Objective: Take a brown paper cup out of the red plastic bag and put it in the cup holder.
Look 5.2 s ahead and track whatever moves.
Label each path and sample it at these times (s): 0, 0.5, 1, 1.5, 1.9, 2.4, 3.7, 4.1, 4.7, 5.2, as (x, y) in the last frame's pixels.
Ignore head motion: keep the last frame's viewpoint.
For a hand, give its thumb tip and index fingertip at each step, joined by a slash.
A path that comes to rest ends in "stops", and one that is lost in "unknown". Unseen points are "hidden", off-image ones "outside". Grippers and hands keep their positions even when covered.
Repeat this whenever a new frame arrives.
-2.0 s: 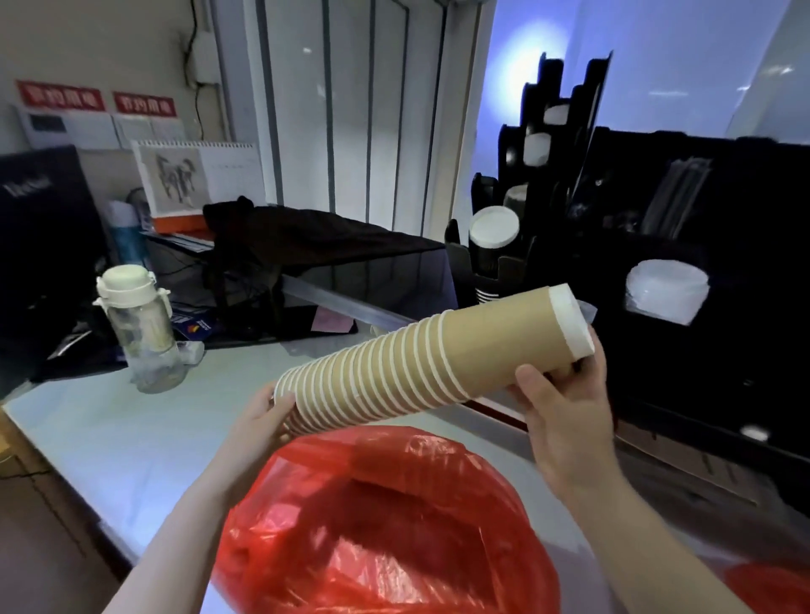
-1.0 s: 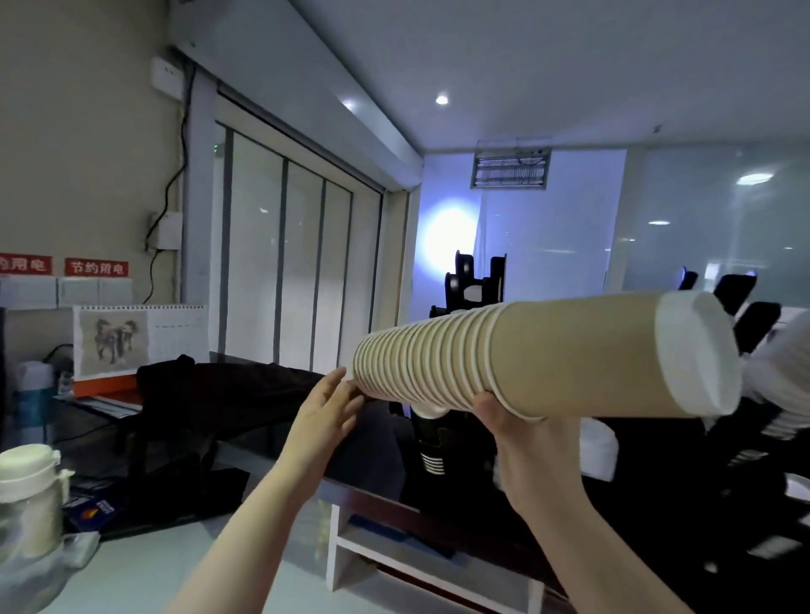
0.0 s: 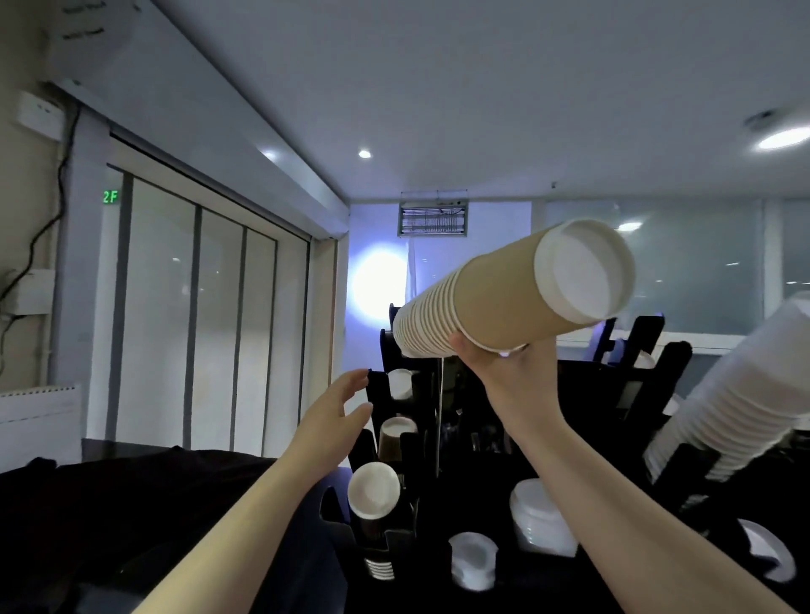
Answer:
tall stack of smooth brown paper cups: (487, 301) (465, 244) (408, 245) (399, 257) (400, 271) (414, 288) stops
left hand: (367, 401)/(373, 366) (376, 374)/(378, 340) (410, 403)/(395, 355) (409, 406)/(394, 358) (409, 407)/(394, 357) (408, 407)/(395, 357) outside/(243, 609) outside outside outside
right hand: (449, 335)/(495, 290) (430, 277)/(481, 231) (384, 269)/(419, 229) (377, 264)/(412, 236) (378, 275)/(411, 253) (395, 306)/(429, 287) outside outside outside outside

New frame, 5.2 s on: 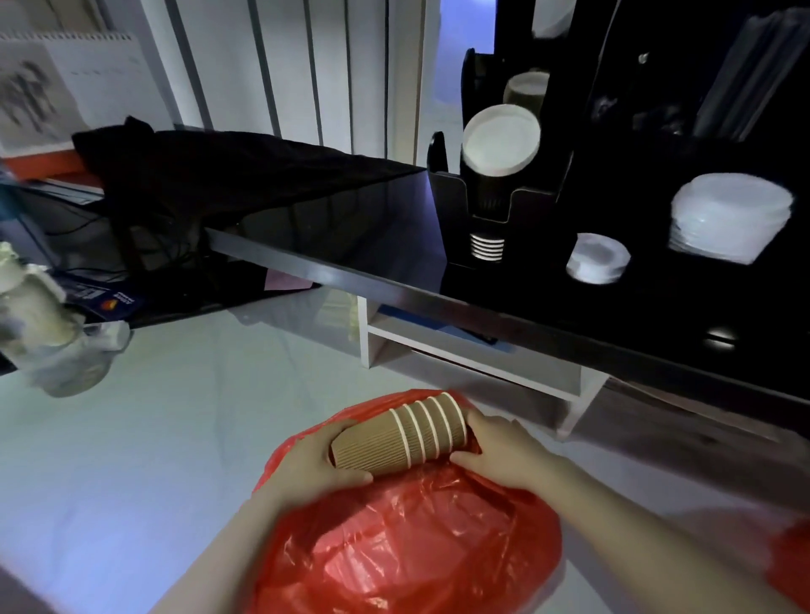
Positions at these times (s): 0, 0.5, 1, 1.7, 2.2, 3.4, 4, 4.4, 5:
short stack of ribbed brown paper cups: (400, 436) (389, 411) (367, 307) outside outside outside outside (532, 2) (532, 45)
red plastic bag: (408, 525) (387, 553) (479, 538) stops
left hand: (371, 480)/(363, 424) (344, 468)/(345, 400) (289, 360)/(274, 280) outside outside outside outside outside (541, 50)/outside
right hand: (448, 453)/(449, 397) (449, 440)/(457, 360) (452, 370)/(477, 242) (581, 51)/outside (599, 76)/(585, 48) (582, 136)/(546, 101) (572, 155)/(576, 92) (592, 136)/(598, 80) (612, 141)/(603, 87)

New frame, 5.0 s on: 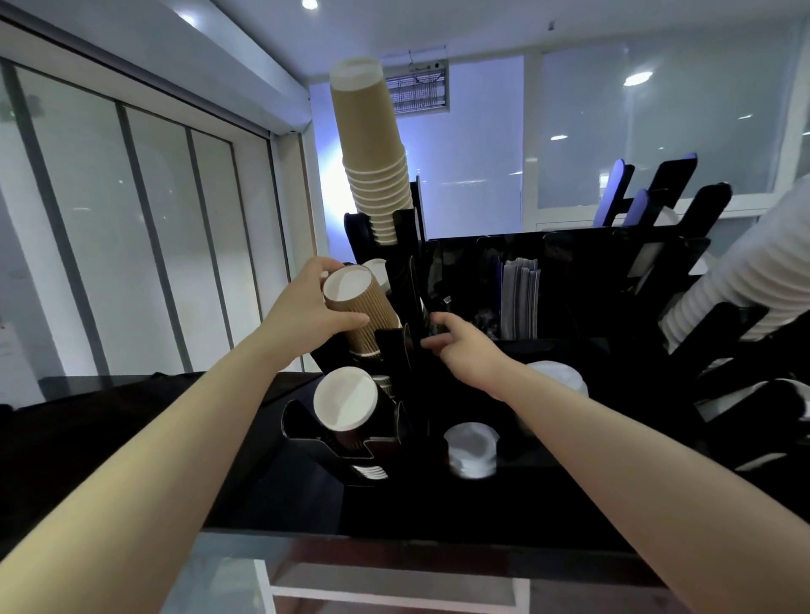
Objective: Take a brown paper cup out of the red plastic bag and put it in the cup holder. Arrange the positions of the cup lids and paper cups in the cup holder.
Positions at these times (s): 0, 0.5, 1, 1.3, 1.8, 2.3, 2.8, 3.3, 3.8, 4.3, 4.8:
short stack of ribbed brown paper cups: (363, 310) (373, 317) stops
left hand: (367, 317)/(347, 270) (368, 338)/(363, 269) (403, 343)/(401, 260) (478, 459)/(482, 366) outside outside outside outside outside outside outside
right hand: (448, 356)/(431, 316) (453, 369)/(433, 341) (476, 372)/(452, 349) (548, 466)/(514, 431) outside outside outside outside outside outside outside

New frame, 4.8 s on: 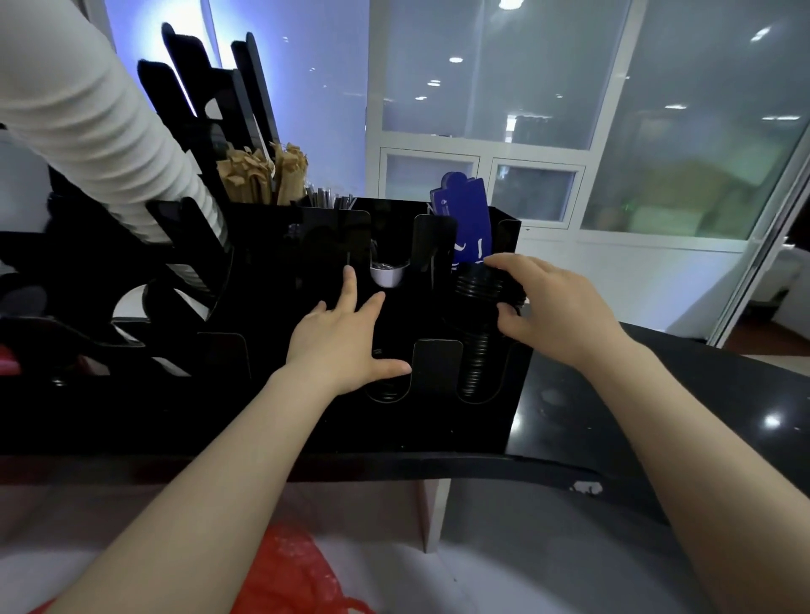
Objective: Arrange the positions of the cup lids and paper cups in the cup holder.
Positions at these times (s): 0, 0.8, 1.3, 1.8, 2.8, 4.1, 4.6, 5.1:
small stack of black cup lids: (486, 284) (464, 264) (394, 315) (399, 345) (403, 363) (387, 366) stops
small stack of black cup lids: (478, 337) (478, 337) (478, 337) (478, 337) (478, 337) (478, 311) (477, 293) (363, 318)
left hand: (414, 365)/(384, 284) (399, 352)/(359, 253) (355, 394)/(289, 302) (337, 413)/(285, 347) (328, 460)/(280, 381) (328, 462)/(283, 382) (328, 461)/(279, 382) (298, 479)/(267, 394)
right hand: (503, 305)/(487, 259) (492, 283)/(485, 250) (399, 331)/(394, 303) (397, 371)/(392, 345) (396, 388)/(384, 342) (486, 333)/(473, 278) (498, 314)/(488, 269) (367, 339)/(379, 286)

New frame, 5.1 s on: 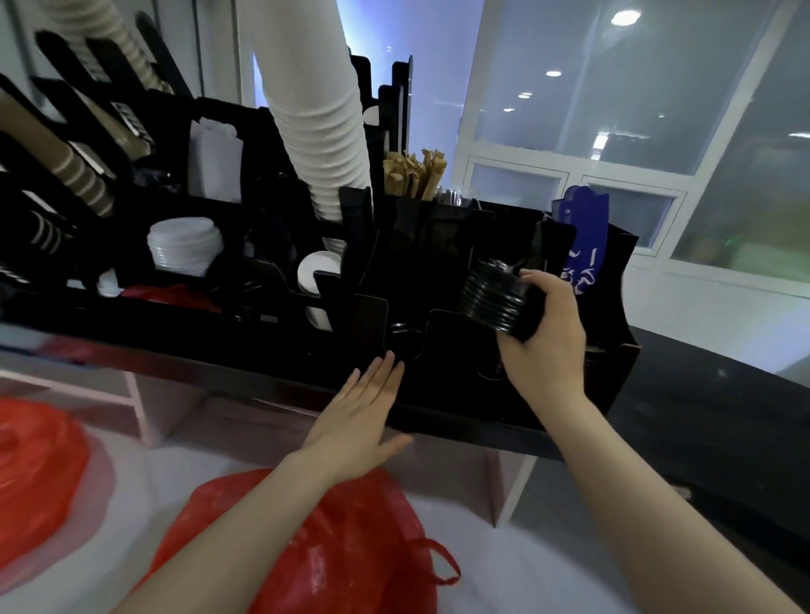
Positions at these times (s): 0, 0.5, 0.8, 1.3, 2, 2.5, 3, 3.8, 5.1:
small stack of black cup lids: (499, 299) (412, 267) (408, 294) (415, 326) (418, 329) (399, 328) stops
small stack of black cup lids: (585, 352) (585, 352) (585, 352) (585, 352) (585, 352) (585, 352) (585, 352) (599, 346) (380, 369)
left hand: (413, 426)/(398, 352) (357, 419)/(347, 346) (355, 418)/(346, 351) (347, 417)/(344, 350) (355, 418)/(346, 352) (370, 422)/(366, 355) (428, 417)/(434, 343) (469, 380)/(484, 306) (359, 381)/(378, 324)
right hand: (495, 318)/(520, 273) (411, 289)/(422, 246) (405, 300)/(412, 271) (400, 343)/(400, 298) (397, 342)/(400, 287) (510, 387)/(506, 352) (577, 383)/(587, 337) (585, 351)/(589, 322) (409, 379)/(400, 347)

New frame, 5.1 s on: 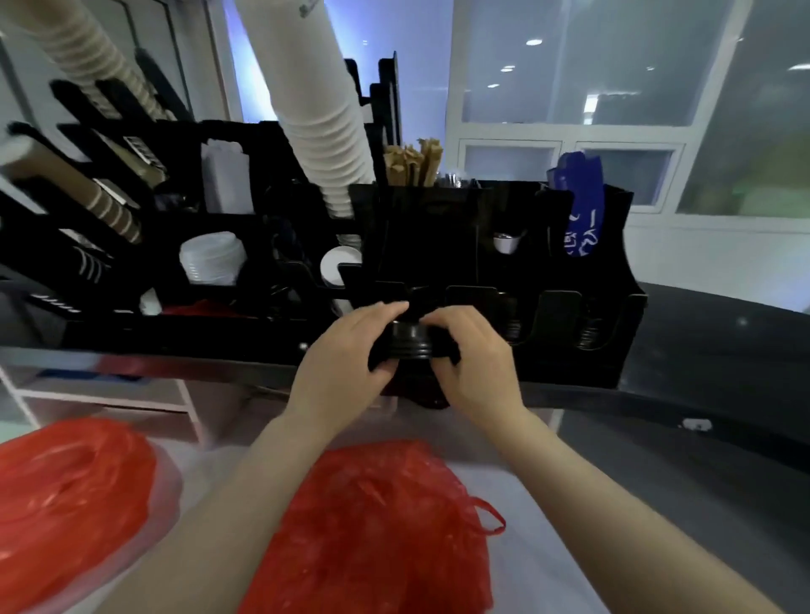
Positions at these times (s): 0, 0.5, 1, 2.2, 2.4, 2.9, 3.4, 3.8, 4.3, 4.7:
small stack of black cup lids: (411, 341) (193, 328) (244, 263) (280, 293) stops
left hand: (393, 356)/(403, 302) (187, 346)/(191, 315) (235, 268)/(245, 250) (277, 316)/(290, 280) (270, 323)/(272, 266) (268, 378)/(275, 322) (364, 387)/(375, 333) (409, 390)/(418, 341) (316, 394)/(319, 345) (199, 331)/(211, 291)
right hand: (437, 349)/(426, 321) (353, 386)/(354, 361) (357, 392)/(357, 358) (357, 396)/(356, 355) (357, 393)/(354, 351) (352, 391)/(355, 348) (440, 377)/(433, 348) (488, 374)/(480, 349) (384, 372)/(376, 349) (279, 315)/(273, 292)

